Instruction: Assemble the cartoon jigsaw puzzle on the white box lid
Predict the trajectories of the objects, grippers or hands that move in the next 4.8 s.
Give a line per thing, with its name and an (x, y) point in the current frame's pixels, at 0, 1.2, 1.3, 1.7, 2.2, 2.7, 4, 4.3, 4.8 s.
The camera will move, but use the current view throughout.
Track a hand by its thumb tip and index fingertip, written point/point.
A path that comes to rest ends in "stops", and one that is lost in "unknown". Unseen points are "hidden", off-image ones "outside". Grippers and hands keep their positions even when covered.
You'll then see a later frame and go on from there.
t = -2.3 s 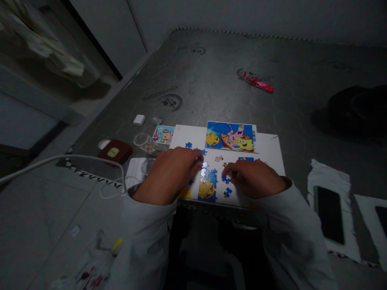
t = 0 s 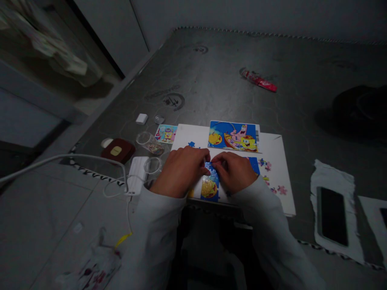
left hand: (206, 171)/(208, 162) (206, 171)/(207, 162) (206, 171)/(207, 162) (207, 163)/(203, 161) (207, 166)/(203, 163) (206, 172)/(203, 170) (205, 183)/(203, 177) (205, 182)/(201, 178) (207, 180)/(201, 176)
right hand: (216, 164)/(212, 163) (215, 165)/(214, 163) (216, 166)/(214, 165) (231, 167)/(231, 166) (271, 168)/(272, 167) (279, 179)/(281, 179) (234, 194)/(235, 187) (234, 193)/(233, 185) (235, 192)/(231, 182)

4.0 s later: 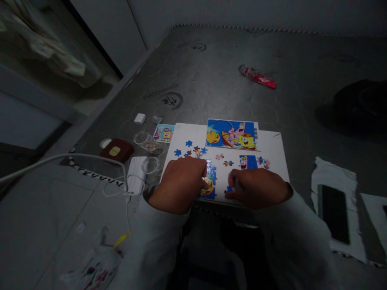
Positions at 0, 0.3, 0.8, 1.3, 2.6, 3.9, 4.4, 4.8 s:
blue jigsaw piece: (229, 189) (231, 187) (229, 186) (230, 188) (215, 162) (226, 177) stops
left hand: (202, 182)/(201, 176) (203, 181)/(199, 177) (205, 179)/(199, 175) (204, 177)/(198, 174) (207, 169)/(203, 162) (168, 152)/(167, 148) (171, 154)/(172, 148) (175, 155)/(176, 149)
right hand: (232, 193)/(233, 186) (232, 192)/(232, 184) (233, 190)/(229, 181) (236, 191)/(230, 185) (220, 161)/(215, 158) (230, 173)/(230, 172) stops

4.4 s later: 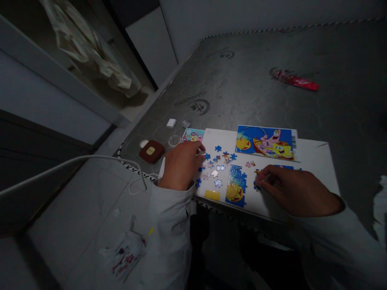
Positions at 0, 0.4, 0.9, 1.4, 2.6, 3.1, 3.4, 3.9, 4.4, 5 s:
blue jigsaw piece: (207, 156) (207, 156) (208, 157) (209, 157) (247, 172) (244, 171) (244, 170) (243, 170) hidden hidden
left hand: (202, 157)/(203, 152) (205, 159)/(206, 153) (206, 159)/(208, 155) (206, 159)/(209, 153) (241, 169)/(245, 163) (243, 177)/(236, 173) (243, 176)/(235, 173) (243, 176)/(234, 173) (240, 170)/(231, 167) (204, 157)/(209, 155)

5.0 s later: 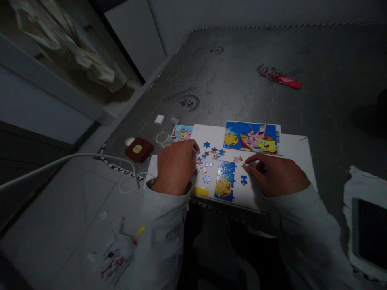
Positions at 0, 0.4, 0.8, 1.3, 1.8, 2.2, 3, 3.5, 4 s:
blue jigsaw piece: (244, 180) (244, 180) (244, 180) (244, 180) (244, 180) (244, 180) (245, 180) (238, 171) (237, 164)
yellow and dark blue jigsaw piece: (244, 165) (247, 165) (247, 165) (246, 161) (243, 158) stops
left hand: (192, 154)/(197, 152) (188, 153)/(193, 152) (187, 153)/(191, 152) (190, 153)/(192, 151) (192, 153)/(192, 152) (191, 153)/(192, 151) (196, 153)/(196, 152) (216, 159)/(217, 155) (232, 167)/(233, 161)
right hand: (249, 167)/(249, 164) (251, 166)/(254, 166) (250, 166)/(254, 164) (249, 163)/(252, 163) (245, 162)/(242, 160) (251, 162)/(248, 161) (248, 181)/(246, 178) (244, 171)/(246, 175) (240, 166)/(240, 171)

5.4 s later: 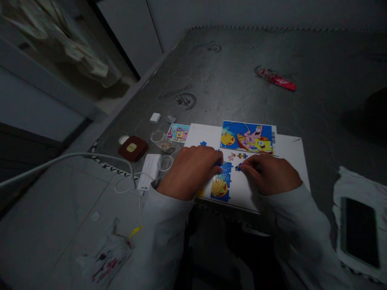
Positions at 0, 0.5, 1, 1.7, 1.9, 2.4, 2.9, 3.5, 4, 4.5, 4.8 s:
blue jigsaw piece: (238, 168) (234, 166) (234, 165) (235, 168) (235, 168) (236, 170) (242, 182) stops
blue jigsaw piece: hidden hidden hidden (199, 149) (200, 153) hidden hidden hidden (228, 166) (246, 169) (242, 171)
left hand: (219, 169)/(219, 165) (226, 170)/(227, 165) (229, 172)/(227, 166) (196, 150)/(193, 153) (197, 151)/(196, 153) (212, 165)/(211, 165) (200, 180)/(206, 171) (213, 182)/(212, 179) (219, 161)/(224, 161) (189, 160)/(189, 156) (203, 166)/(203, 162)
right hand: (243, 165)/(244, 168) (241, 164)/(239, 162) (241, 165)/(241, 165) (242, 163)/(242, 162) (241, 164)/(243, 163) (239, 169)/(241, 173) (243, 179)/(251, 184) (237, 175)/(239, 177) (229, 167)/(227, 169) (248, 169)/(255, 175) (243, 170)/(255, 176)

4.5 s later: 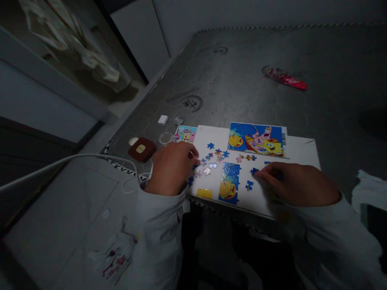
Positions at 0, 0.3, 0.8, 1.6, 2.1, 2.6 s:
blue jigsaw piece: (255, 172) (250, 173) (250, 173) (248, 173) (236, 170) (243, 171)
left hand: (197, 161)/(196, 158) (210, 168)/(210, 164) (214, 167)/(217, 160) (211, 170)/(210, 164) (230, 166)/(230, 166) (236, 175)/(230, 168)
right hand: (256, 172)/(264, 178) (252, 172)/(264, 179) (250, 169)/(254, 171) (248, 170)/(252, 172) (242, 170)/(242, 170) (246, 165)/(249, 168)

